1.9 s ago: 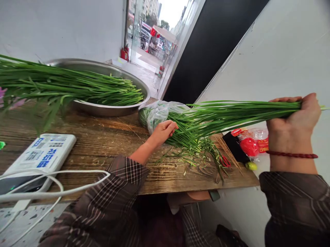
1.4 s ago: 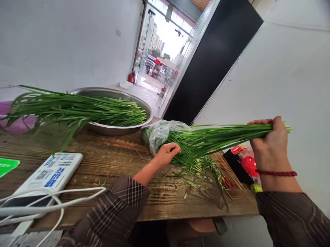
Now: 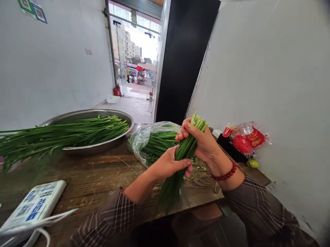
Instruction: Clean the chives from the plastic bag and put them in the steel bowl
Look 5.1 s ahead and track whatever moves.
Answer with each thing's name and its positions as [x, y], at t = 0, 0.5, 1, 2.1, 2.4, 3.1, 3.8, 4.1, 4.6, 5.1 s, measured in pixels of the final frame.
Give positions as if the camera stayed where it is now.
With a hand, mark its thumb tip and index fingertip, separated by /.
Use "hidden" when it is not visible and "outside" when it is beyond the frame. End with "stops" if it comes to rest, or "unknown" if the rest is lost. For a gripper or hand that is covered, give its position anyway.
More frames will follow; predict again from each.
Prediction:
large bunch of green chives: [183, 152] [178, 125] [102, 113] hidden hidden hidden hidden hidden hidden hidden
left hand: [197, 162]/[190, 161] [183, 132]/[180, 131] [112, 116]/[111, 107] [169, 147]/[172, 141] [165, 158]/[169, 149] [165, 160]/[168, 152] [165, 152]/[168, 147] [173, 149]/[173, 143] [173, 152]/[172, 152] [172, 153]/[171, 153]
right hand: [185, 124]/[186, 128] [206, 148]/[204, 144] [200, 179]/[200, 175] [201, 176]/[198, 176] [201, 174]/[198, 174] [186, 155]/[185, 154] [187, 140]/[184, 141] [186, 146]/[183, 148] [183, 149]/[182, 150] [194, 141]/[191, 146]

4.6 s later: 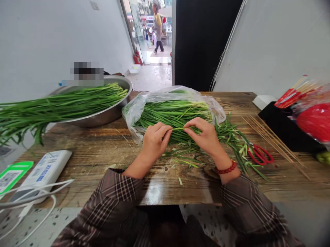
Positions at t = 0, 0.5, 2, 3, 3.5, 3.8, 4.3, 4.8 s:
small bunch of chive stalks: [174, 128] [172, 129] [164, 124] [164, 127] [164, 126] [165, 126] [176, 134] [171, 130]
left hand: [170, 131]/[171, 130] [169, 132]/[170, 131] [164, 129]/[166, 128] [166, 129]/[170, 125] [166, 127]/[169, 126] [167, 129]/[171, 127] [176, 137]/[181, 137] [172, 134]/[172, 139]
right hand: [185, 129]/[185, 129] [206, 117]/[200, 123] [184, 143]/[182, 146] [191, 129]/[188, 119] [188, 146]/[185, 148] [194, 145]/[194, 144] [187, 134]/[184, 137] [199, 123]/[197, 132]

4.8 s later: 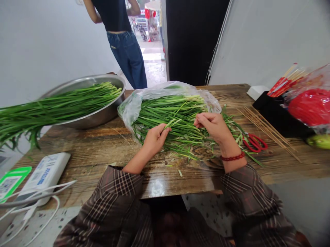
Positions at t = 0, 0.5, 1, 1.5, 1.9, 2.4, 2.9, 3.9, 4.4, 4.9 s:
small bunch of chive stalks: [168, 126] [166, 122] [174, 129] [169, 126] [165, 123] [167, 125] [174, 129] [163, 125] stops
left hand: [169, 129]/[170, 134] [168, 126]/[169, 130] [173, 133]/[175, 135] [170, 129]/[165, 136] [166, 126]/[161, 134] [168, 128]/[165, 136] [174, 132]/[177, 132] [165, 127]/[161, 135] [165, 127]/[161, 135] [166, 127]/[163, 134]
right hand: [194, 116]/[193, 125] [188, 143]/[187, 141] [179, 130]/[178, 133] [183, 124]/[182, 126] [194, 123]/[191, 121] [185, 122]/[184, 121] [182, 124]/[181, 122] [176, 166]/[176, 163] [165, 167]/[175, 164] [173, 141]/[173, 143]

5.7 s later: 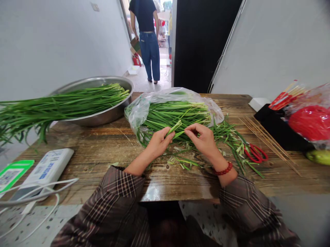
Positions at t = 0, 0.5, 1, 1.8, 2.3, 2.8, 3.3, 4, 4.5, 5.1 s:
small bunch of chive stalks: [173, 128] [165, 122] [167, 124] [176, 132] [170, 127] [170, 128] [172, 129] [172, 129] [172, 129] [177, 133]
left hand: [174, 134]/[170, 141] [166, 126]/[163, 134] [166, 128]/[166, 127] [174, 136]/[173, 139] [173, 132]/[171, 133] [174, 130]/[176, 127] [177, 132]/[171, 139] [175, 132]/[173, 138] [176, 131]/[179, 129] [180, 137]/[175, 142]
right hand: [186, 131]/[185, 133] [210, 115]/[204, 122] [197, 131]/[198, 133] [203, 120]/[199, 124] [198, 136]/[199, 137] [191, 131]/[192, 130] [205, 119]/[199, 124] [202, 119]/[197, 128] [187, 133]/[184, 133] [183, 137]/[185, 131]

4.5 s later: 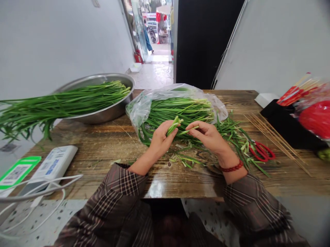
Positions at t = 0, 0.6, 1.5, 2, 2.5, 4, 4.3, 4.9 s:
small bunch of chive stalks: [173, 126] [179, 130] [167, 121] [178, 130] [180, 130] [180, 133] [176, 128] [172, 125]
left hand: [178, 129]/[181, 127] [182, 134]/[177, 140] [172, 124]/[173, 124] [181, 132]/[177, 139] [183, 134]/[177, 138] [182, 136]/[175, 139] [179, 132]/[175, 136] [174, 127]/[171, 134]
right hand: [189, 131]/[187, 130] [185, 134]/[187, 128] [191, 124]/[191, 126] [185, 130]/[187, 128] [188, 135]/[188, 125] [189, 126]/[188, 129] [207, 119]/[206, 122] [191, 147]/[191, 144]

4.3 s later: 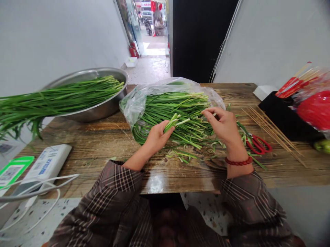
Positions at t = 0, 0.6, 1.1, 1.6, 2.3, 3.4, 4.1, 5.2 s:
left hand: [174, 127]/[171, 132] [169, 123]/[166, 130] [172, 127]/[173, 128] [166, 123]/[165, 126] [173, 128]/[172, 130] [175, 127]/[177, 125] [173, 128]/[171, 134] [172, 124]/[168, 129]
right hand: [203, 113]/[202, 116] [187, 142]/[187, 140] [184, 128]/[181, 130] [195, 124]/[191, 115] [187, 125]/[186, 126] [187, 124]/[189, 125] [196, 120]/[197, 121] [191, 143]/[188, 140]

